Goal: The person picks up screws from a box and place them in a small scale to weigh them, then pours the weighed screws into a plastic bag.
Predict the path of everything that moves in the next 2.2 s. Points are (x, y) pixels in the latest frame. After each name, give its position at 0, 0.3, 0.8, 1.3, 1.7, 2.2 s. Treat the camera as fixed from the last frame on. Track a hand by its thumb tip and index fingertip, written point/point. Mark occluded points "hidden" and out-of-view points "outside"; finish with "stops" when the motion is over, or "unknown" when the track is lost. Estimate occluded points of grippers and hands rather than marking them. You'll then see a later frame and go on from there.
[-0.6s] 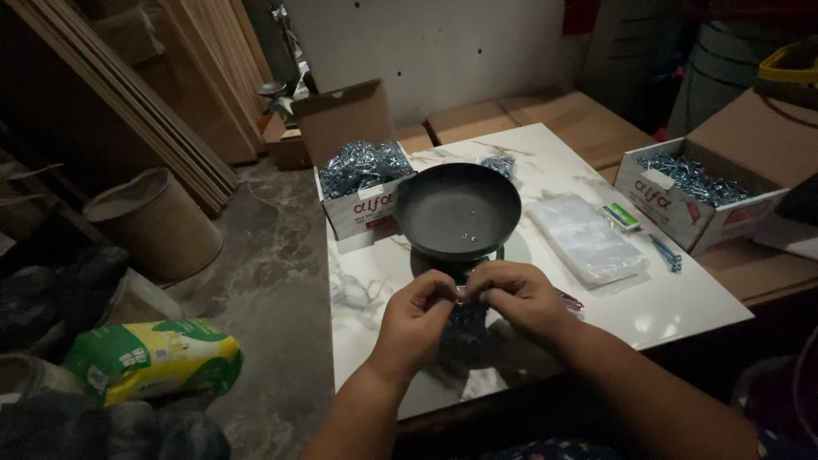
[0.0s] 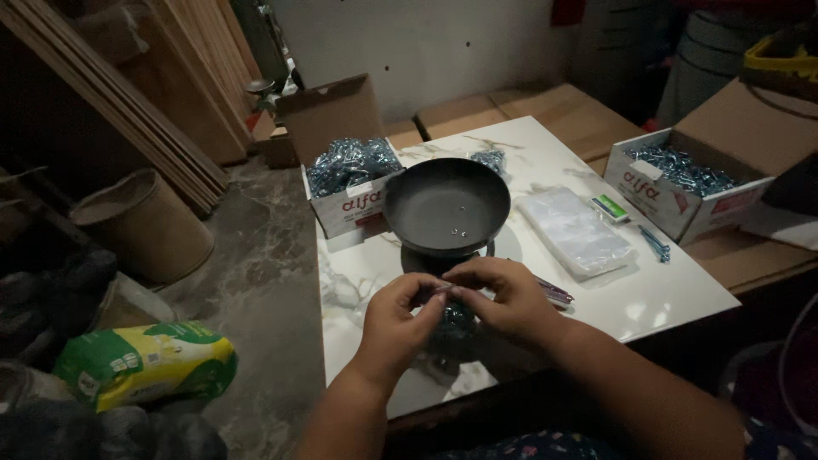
stapler: (551, 291) (551, 291) (551, 291) (527, 286) (512, 283) (468, 299)
left hand: (444, 297)/(445, 287) (438, 297)/(445, 286) (435, 299)/(444, 300) stops
right hand: (454, 290)/(446, 275) (463, 300)/(454, 285) (458, 304)/(455, 293) (462, 301)/(455, 286) (517, 298)/(531, 290) (492, 303)/(486, 297)

